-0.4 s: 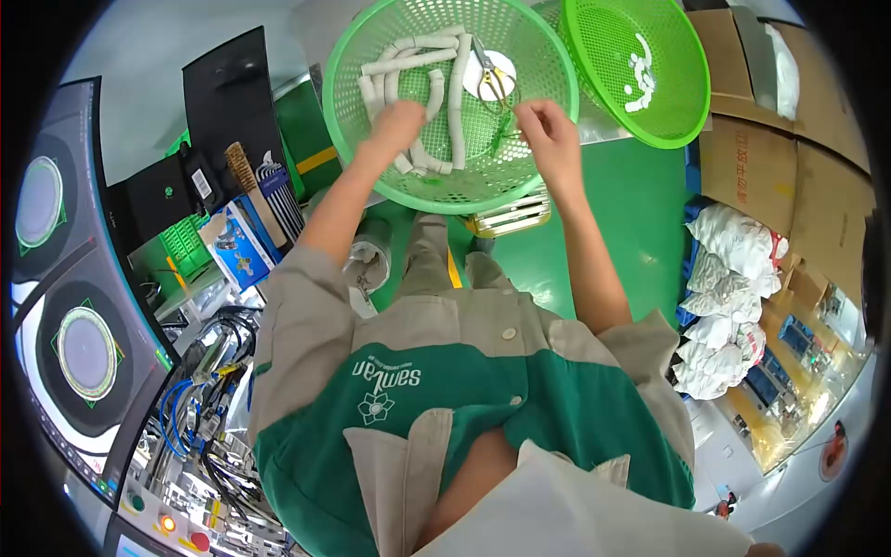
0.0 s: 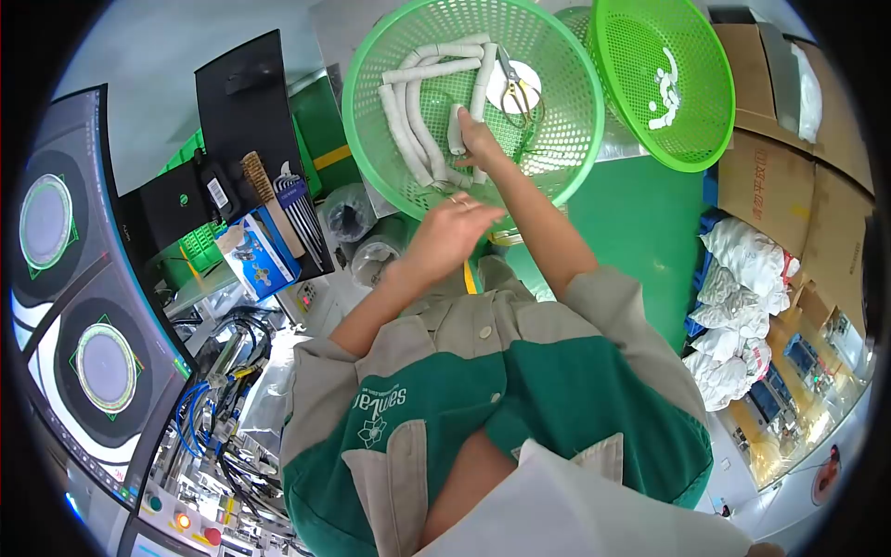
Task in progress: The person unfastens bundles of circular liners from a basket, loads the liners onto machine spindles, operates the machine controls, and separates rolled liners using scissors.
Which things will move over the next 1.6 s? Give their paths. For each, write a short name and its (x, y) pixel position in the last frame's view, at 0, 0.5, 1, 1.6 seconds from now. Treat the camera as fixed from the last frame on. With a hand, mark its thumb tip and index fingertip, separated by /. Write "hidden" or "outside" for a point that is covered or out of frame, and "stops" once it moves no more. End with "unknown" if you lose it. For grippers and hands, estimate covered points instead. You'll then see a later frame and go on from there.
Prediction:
short white bundle of liners: (455, 130) (456, 140) (494, 154) (671, 276)
left hand: (486, 227)/(502, 213) (532, 270)/(553, 265) (455, 130)/(462, 121) unknown
right hand: (459, 110)/(456, 129) (457, 120)/(438, 116) (490, 132)/(459, 123) (674, 261)/(665, 245)

